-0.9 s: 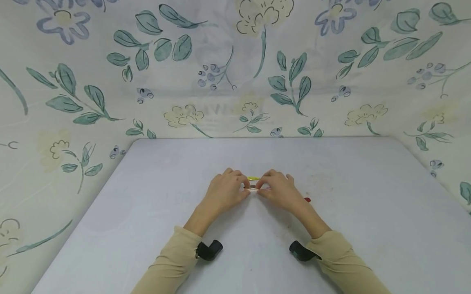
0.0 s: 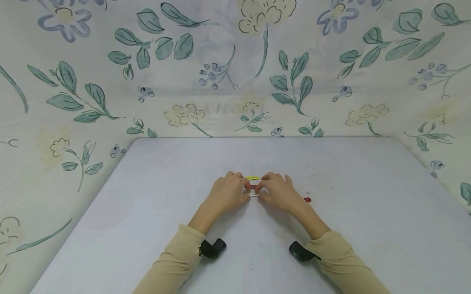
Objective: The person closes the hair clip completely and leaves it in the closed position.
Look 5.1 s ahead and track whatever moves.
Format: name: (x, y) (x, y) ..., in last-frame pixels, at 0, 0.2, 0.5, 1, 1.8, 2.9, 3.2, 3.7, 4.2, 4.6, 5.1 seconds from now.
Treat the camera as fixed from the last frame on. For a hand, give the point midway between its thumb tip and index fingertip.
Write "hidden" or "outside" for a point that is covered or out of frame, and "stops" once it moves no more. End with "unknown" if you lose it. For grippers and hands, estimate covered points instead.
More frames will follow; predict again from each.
dark red snap hair clip: (306, 200) (306, 200) (306, 200) (306, 200) (306, 200) (304, 202) (304, 202) (304, 202) (297, 193) (286, 183) (273, 179)
left hand: (237, 193) (237, 193) (237, 191) (239, 190) (272, 193) (284, 203) (285, 205) (284, 203) (276, 191) (265, 182) (252, 178)
right hand: (246, 194) (246, 195) (246, 194) (249, 190) (282, 190) (295, 199) (295, 200) (294, 199) (288, 191) (276, 184) (263, 180)

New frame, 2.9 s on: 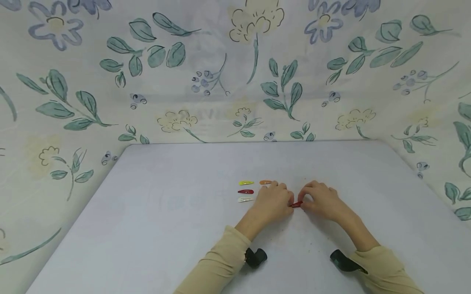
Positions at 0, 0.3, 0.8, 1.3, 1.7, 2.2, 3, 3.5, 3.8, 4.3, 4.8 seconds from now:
dark red snap hair clip: (296, 205) (296, 205) (296, 205) (289, 196) (277, 187) (265, 183) (264, 187) (265, 186) (267, 181) (268, 177) (270, 181)
left hand: (277, 207) (278, 208) (277, 207) (269, 195) (258, 186) (245, 182) (244, 186) (245, 185) (248, 181) (250, 178) (250, 183)
right hand: (288, 203) (288, 203) (287, 203) (281, 194) (269, 187) (256, 185) (256, 186) (256, 186) (257, 183) (259, 180) (261, 184)

